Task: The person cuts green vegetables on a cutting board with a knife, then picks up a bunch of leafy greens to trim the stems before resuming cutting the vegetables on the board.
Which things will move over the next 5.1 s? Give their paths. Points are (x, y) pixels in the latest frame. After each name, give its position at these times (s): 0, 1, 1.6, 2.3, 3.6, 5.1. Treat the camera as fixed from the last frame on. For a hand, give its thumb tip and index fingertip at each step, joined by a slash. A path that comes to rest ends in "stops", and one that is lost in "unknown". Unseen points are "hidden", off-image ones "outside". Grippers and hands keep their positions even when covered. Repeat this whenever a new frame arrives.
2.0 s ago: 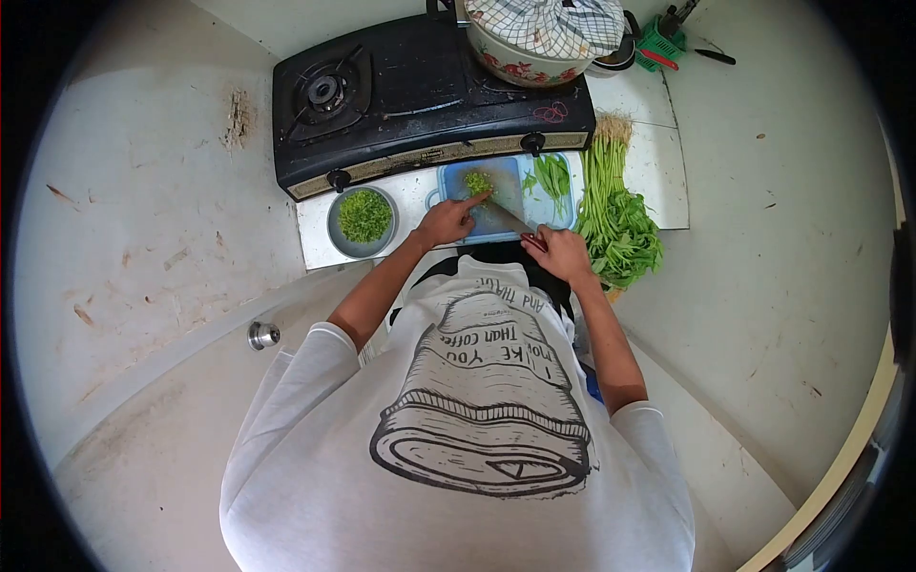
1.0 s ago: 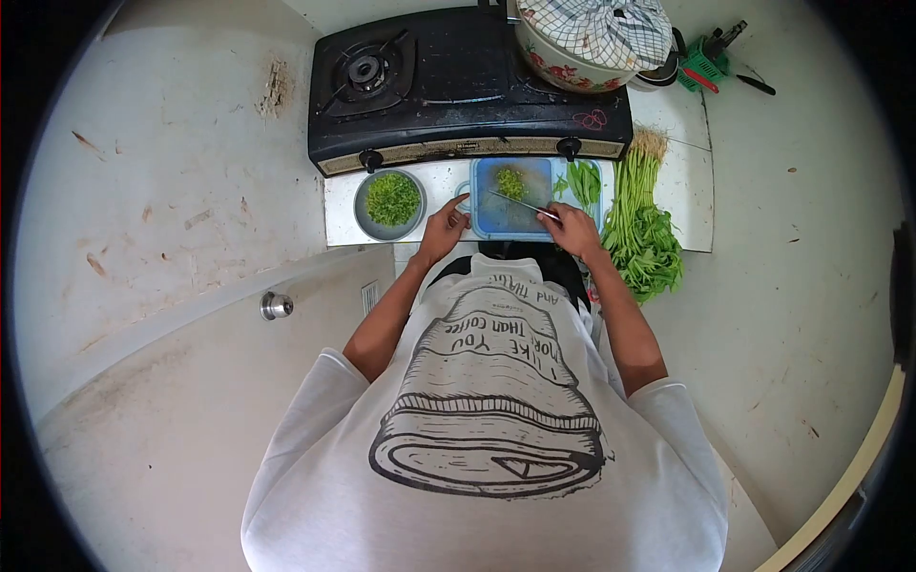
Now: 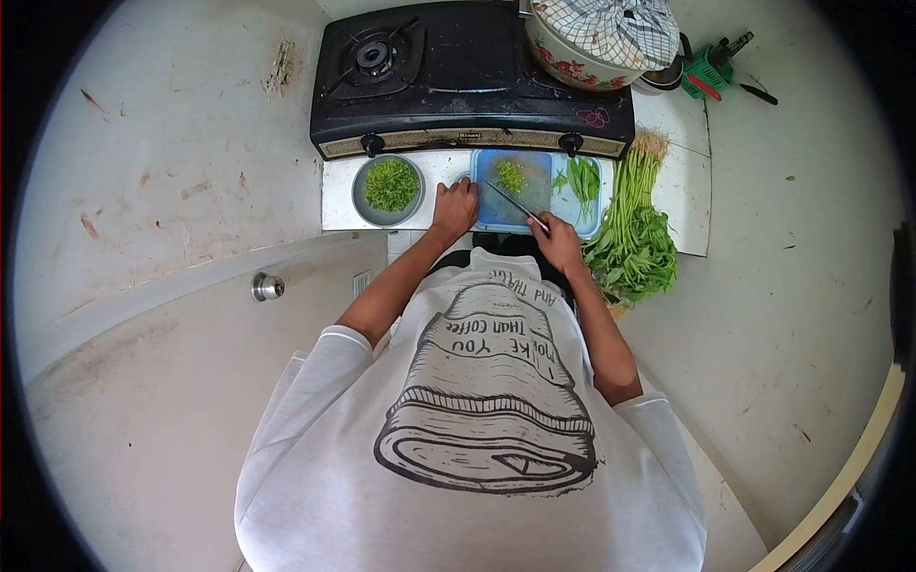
kitchen knife with red handle: (520, 206) (523, 205) (534, 211) (532, 184) (588, 201) (611, 279)
left hand: (473, 202)/(471, 194) (466, 201)/(472, 195) (470, 197)/(474, 189) (476, 200)/(479, 189) (520, 184)/(528, 173) (599, 202)/(601, 200)
right hand: (531, 221)/(541, 227) (528, 216)/(539, 221) (553, 223)/(560, 221) (551, 189)/(556, 183) (595, 220)/(592, 231) (604, 298)/(591, 301)

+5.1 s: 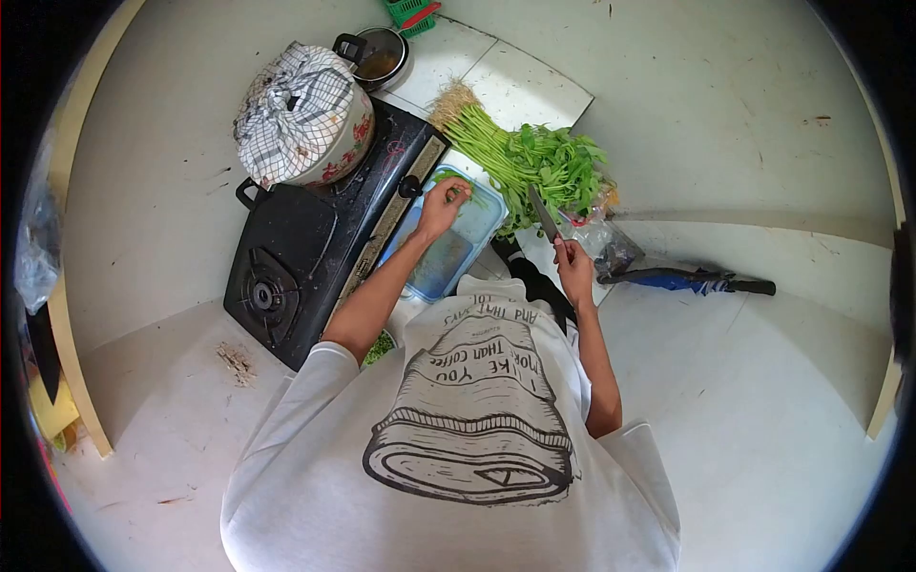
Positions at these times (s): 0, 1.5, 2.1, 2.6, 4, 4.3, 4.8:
kitchen knife with red handle: (547, 222) (404, 165) (394, 182) (394, 205) (432, 250) (421, 243) (429, 257)
leafy green stalks: (452, 190) (440, 238) (431, 255) (434, 252) (420, 322) (421, 299) (420, 282)
left hand: (469, 195)/(470, 190) (424, 228)/(430, 224) (416, 247)/(422, 245) (429, 259)/(433, 257) (414, 312)/(416, 309) (417, 300)/(418, 297) (419, 291)/(413, 280)
right hand: (557, 241)/(555, 251) (427, 207)/(425, 192) (418, 220)/(417, 209) (422, 233)/(421, 224) (448, 240)/(448, 227) (438, 233)/(440, 221) (449, 254)/(452, 241)

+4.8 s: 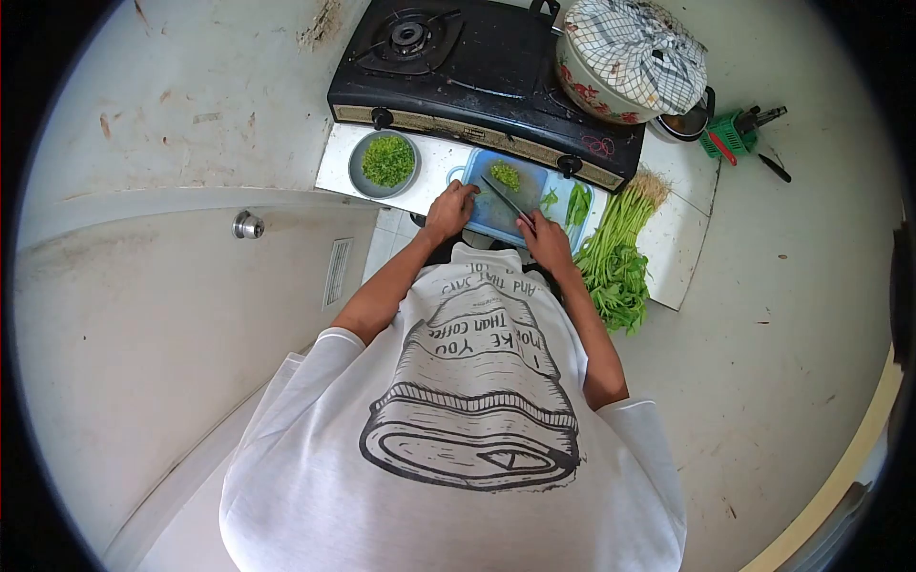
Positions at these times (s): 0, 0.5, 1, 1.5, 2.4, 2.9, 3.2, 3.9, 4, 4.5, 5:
kitchen knife with red handle: (510, 203) (503, 212) (498, 206) stops
right hand: (520, 223)/(531, 222) (515, 232)/(527, 231) (509, 227)/(521, 227) (502, 227)/(515, 229) (496, 226)/(509, 228) (502, 231)/(514, 235) (495, 226)/(508, 227) (493, 227)/(506, 227) (493, 227)/(506, 227) (495, 233)/(508, 234) (501, 232)/(513, 234)

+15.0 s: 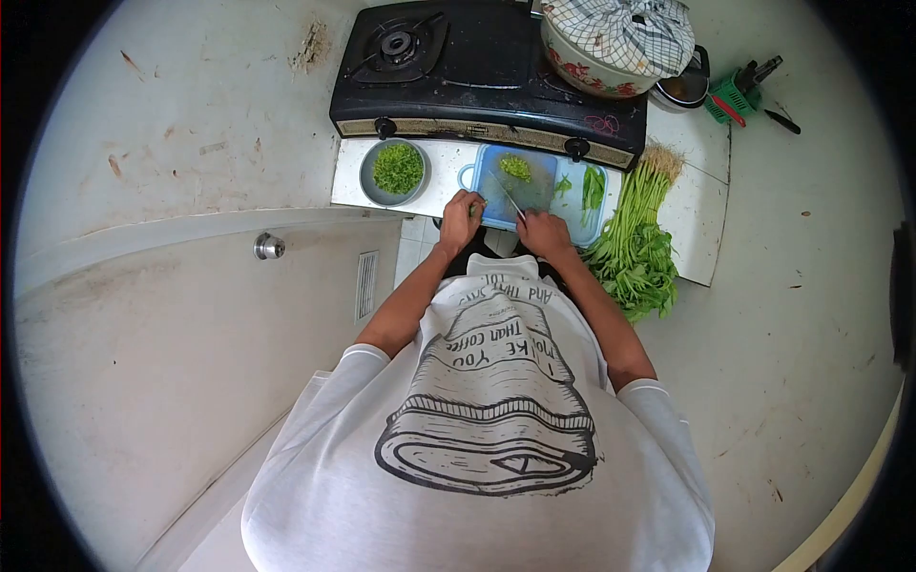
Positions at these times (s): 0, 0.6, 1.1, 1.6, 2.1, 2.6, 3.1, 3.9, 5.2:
kitchen knife with red handle: (511, 200) (507, 208) (498, 206) (499, 204) (493, 203) (495, 199) (491, 203) stops
right hand: (518, 220)/(530, 221) (514, 226)/(527, 228) (508, 227)/(520, 229) (505, 223)/(519, 226) (496, 223)/(510, 226) (498, 220)/(513, 226) (494, 223)/(508, 225) stops

